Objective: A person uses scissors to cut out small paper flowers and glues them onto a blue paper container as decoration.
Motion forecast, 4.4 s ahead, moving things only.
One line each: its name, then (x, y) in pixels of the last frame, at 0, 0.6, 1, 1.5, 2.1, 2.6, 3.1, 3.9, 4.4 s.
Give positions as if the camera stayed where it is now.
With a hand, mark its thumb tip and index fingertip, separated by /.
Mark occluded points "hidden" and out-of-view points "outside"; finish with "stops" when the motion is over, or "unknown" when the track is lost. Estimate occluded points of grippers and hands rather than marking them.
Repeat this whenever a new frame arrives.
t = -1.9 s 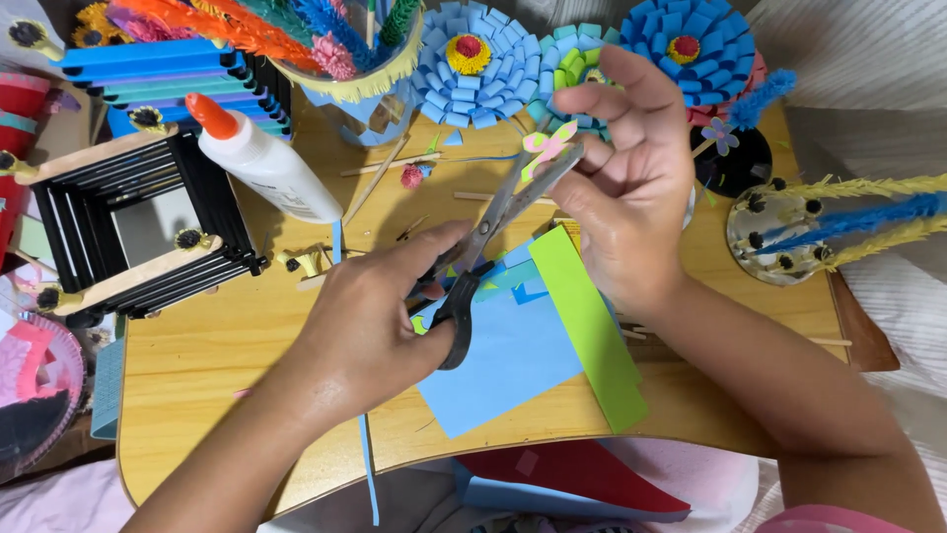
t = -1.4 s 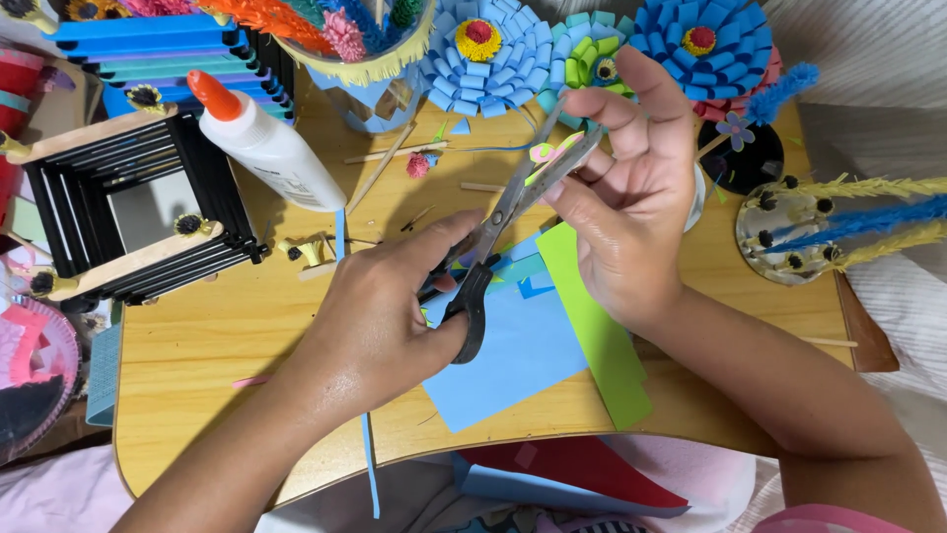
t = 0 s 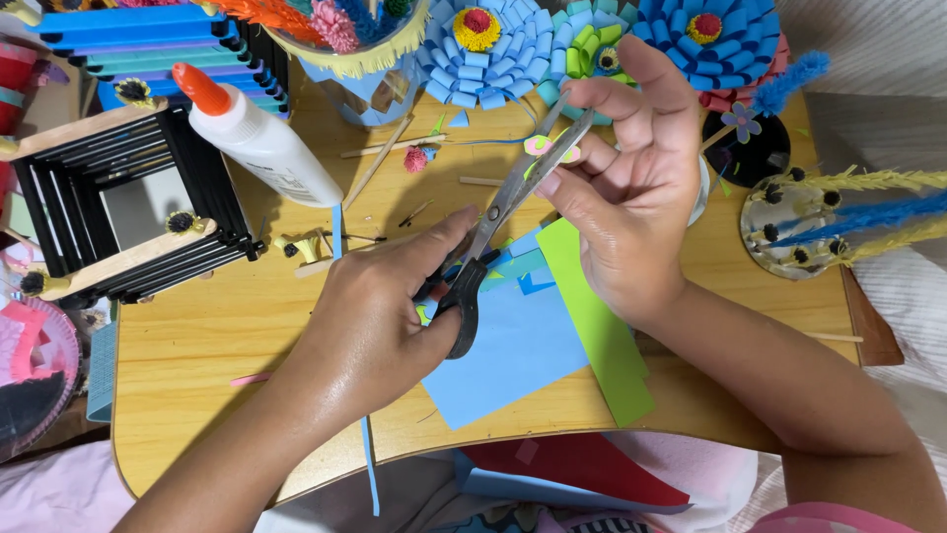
black-handled scissors: (493, 215) (488, 217) (474, 227) (459, 260) (474, 285) (477, 286) stops
small pink and green paper flower: (550, 151) (546, 151) (575, 120) (537, 174) (512, 255) (511, 260) stops
left hand: (440, 314)/(480, 209) (432, 315)/(476, 217) (419, 328)/(459, 216) (379, 345)/(432, 239) (381, 354)/(457, 255) (382, 352)/(454, 261) stops
right hand: (545, 170)/(634, 57) (540, 170)/(621, 59) (561, 140)/(630, 80) (562, 153)/(533, 161) (536, 205)/(508, 255) (521, 219)/(500, 262) (510, 222)/(495, 270) stops

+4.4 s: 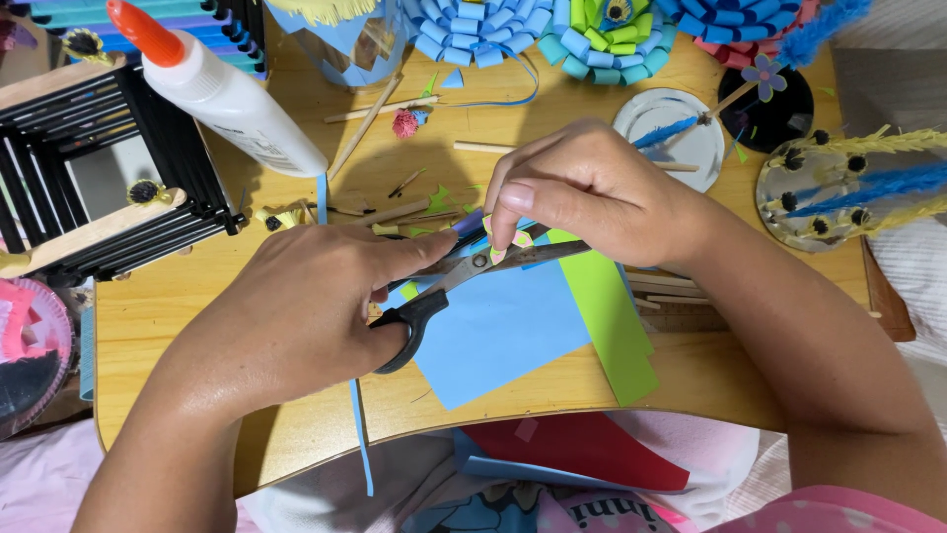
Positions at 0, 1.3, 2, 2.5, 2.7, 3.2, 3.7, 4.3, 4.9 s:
black-handled scissors: (478, 262) (454, 222) (457, 221) (460, 222) (460, 222) (459, 223) (445, 194) stops
small pink and green paper flower: (505, 237) (505, 149) (500, 161) (496, 164) (495, 164) (495, 162) (509, 64) (574, 41) (560, 69)
left hand: (378, 330)/(453, 237) (362, 309)/(425, 206) (368, 309)/(429, 205) (370, 306)/(433, 207) (371, 306)/(435, 207) (368, 301)/(437, 211) (366, 290)/(422, 184) stops
right hand: (505, 190)/(494, 247) (579, 105)/(512, 140) (568, 119)/(507, 148) (559, 120)/(501, 155) (557, 123)/(499, 157) (556, 121)/(499, 155) (625, 48)/(533, 60) (588, 45)/(595, 21) (562, 68)/(569, 48)

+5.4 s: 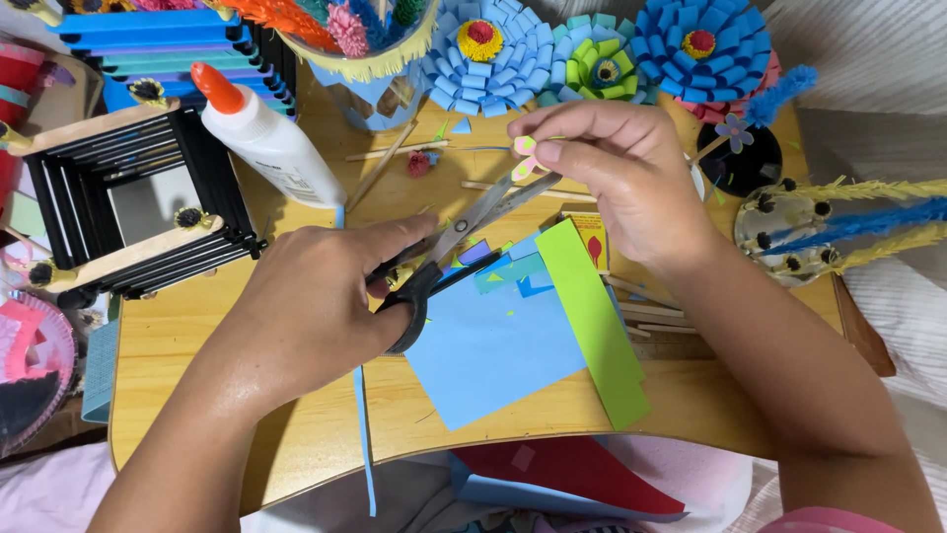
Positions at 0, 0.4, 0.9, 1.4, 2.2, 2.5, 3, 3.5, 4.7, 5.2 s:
black-handled scissors: (460, 227) (463, 227) (465, 230) (451, 220) (461, 238) (465, 237) (466, 236) (466, 235) (461, 238) (462, 246)
small pink and green paper flower: (528, 155) (518, 173) (513, 175) (560, 117) (532, 174) (522, 186) (515, 191) (513, 193) (510, 193) (533, 162)
left hand: (391, 313)/(434, 220) (391, 311)/(436, 222) (392, 315)/(439, 222) (378, 306)/(427, 218) (383, 322)/(437, 232) (388, 321)/(442, 236) (388, 318)/(442, 231) (388, 319)/(442, 232) (389, 320)/(438, 231) (386, 327)/(437, 239)
right hand: (534, 154)/(529, 139) (526, 169)/(518, 154) (518, 170)/(512, 160) (572, 112)/(589, 96) (552, 162)/(525, 157) (572, 161)/(521, 167) (573, 162)/(516, 175) (565, 165)/(513, 177) (559, 167)/(509, 177) (588, 126)/(530, 140)

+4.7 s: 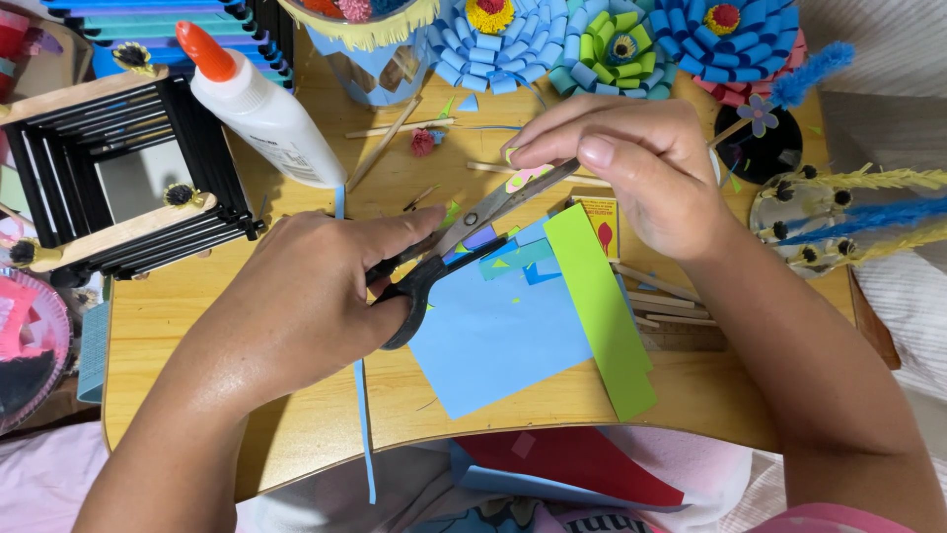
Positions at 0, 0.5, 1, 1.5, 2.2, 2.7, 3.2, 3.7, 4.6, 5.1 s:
black-handled scissors: (469, 219) (469, 228) (483, 278) (485, 290) (487, 294) (507, 296) (471, 216) (455, 168) (472, 163) (483, 198)
small pink and green paper flower: (524, 172) (548, 139) (555, 123) (580, 94) (572, 99) (565, 105) (563, 104) (491, 235) (512, 205) (552, 160)
left hand: (393, 303)/(445, 212) (389, 311)/(443, 221) (386, 342)/(451, 263) (389, 351)/(454, 281) (391, 349)/(445, 283) (416, 333)/(463, 287) (448, 317)/(437, 231) (482, 249)/(461, 173) (474, 265)/(474, 176) (409, 290)/(468, 196)
right hand: (577, 144)/(523, 155) (610, 100)/(546, 115) (558, 133)/(559, 106) (562, 127)/(568, 70) (562, 119)/(595, 18) (554, 123)/(594, 11) (583, 134)/(563, 80) (485, 244)/(474, 152) (514, 200)/(550, 97) (557, 147)/(643, 2)

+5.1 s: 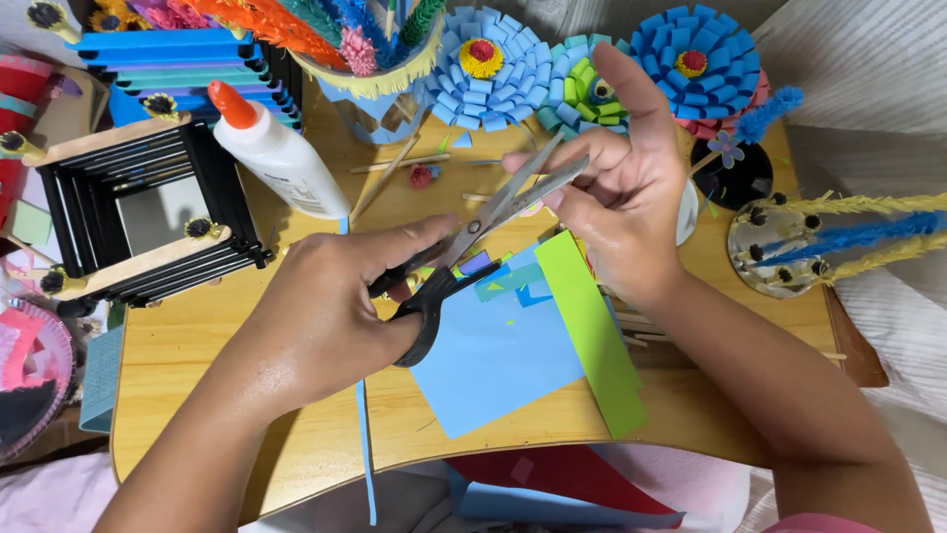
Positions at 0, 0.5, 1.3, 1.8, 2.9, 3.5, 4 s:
black-handled scissors: (473, 228) (478, 229) (478, 232) (478, 231) (451, 192) (455, 222) (461, 243)
small pink and green paper flower: (536, 194) (528, 204) (523, 212) (522, 214) (534, 195) (526, 200) (539, 219)
left hand: (406, 314)/(460, 226) (408, 319)/(460, 222) (408, 319)/(460, 226) (407, 322)/(461, 228) (411, 294)/(448, 206) (383, 315)/(436, 233) (376, 320)/(441, 244)
right hand: (539, 182)/(610, 58) (528, 194)/(587, 68) (526, 200)/(571, 80) (522, 202)/(569, 82) (528, 187)/(577, 68) (528, 186)/(587, 58) (539, 210)/(534, 182)

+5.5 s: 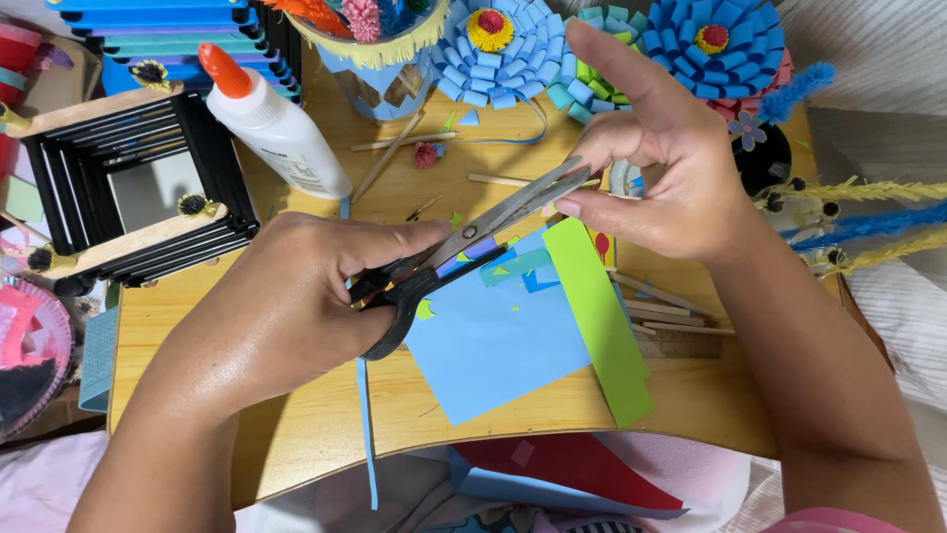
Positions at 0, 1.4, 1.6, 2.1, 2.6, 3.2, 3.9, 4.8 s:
black-handled scissors: (469, 232) (454, 202) (454, 203) (462, 240) (467, 259) (460, 255) (464, 172) (478, 174)
small pink and green paper flower: (561, 197) (568, 129) (568, 133) (572, 125) (570, 151) (564, 163) (531, 183) (501, 217)
left hand: (377, 308)/(447, 230) (393, 300)/(441, 226) (391, 300)/(445, 228) (376, 317)/(440, 246) (384, 320)/(447, 262) (371, 324)/(442, 259) (487, 266)/(458, 194) (511, 250)/(482, 190)
right hand: (554, 202)/(578, 38) (570, 120)/(552, 91) (568, 125)/(549, 90) (600, 82)/(547, 93) (627, 60)/(548, 116) (559, 159)/(555, 107) (538, 186)/(541, 136) (512, 223)/(521, 175)

